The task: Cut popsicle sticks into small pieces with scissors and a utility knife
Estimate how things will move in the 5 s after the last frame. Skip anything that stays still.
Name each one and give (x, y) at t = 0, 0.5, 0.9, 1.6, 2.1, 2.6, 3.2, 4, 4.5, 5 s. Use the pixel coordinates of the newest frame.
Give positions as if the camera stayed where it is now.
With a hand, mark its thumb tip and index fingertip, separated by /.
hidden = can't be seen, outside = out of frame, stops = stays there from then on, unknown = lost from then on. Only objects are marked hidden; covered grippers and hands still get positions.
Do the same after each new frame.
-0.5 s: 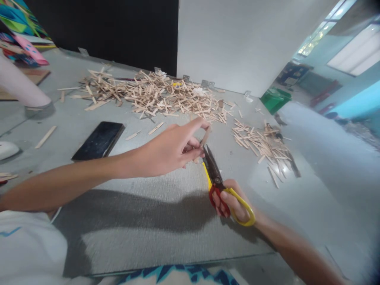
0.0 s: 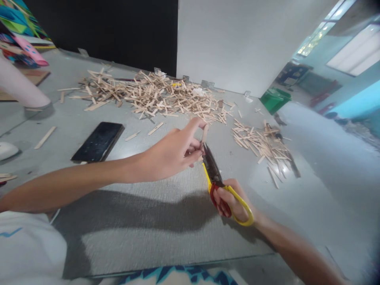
left hand: (204, 153)/(207, 137) (204, 154)/(206, 138) (205, 154)/(208, 139) (203, 155)/(207, 141) (201, 154)/(207, 140) (199, 153)/(204, 148) (188, 144)/(193, 148) (196, 151)/(196, 155) (195, 150)/(194, 156) (193, 152)/(194, 157)
right hand: (212, 189)/(219, 205) (209, 187)/(221, 210) (211, 189)/(220, 208) (211, 185)/(224, 212) (214, 187)/(220, 204) (213, 187)/(219, 206) (221, 179)/(210, 204) (216, 182)/(217, 208) (214, 182)/(218, 208) (211, 182)/(220, 207)

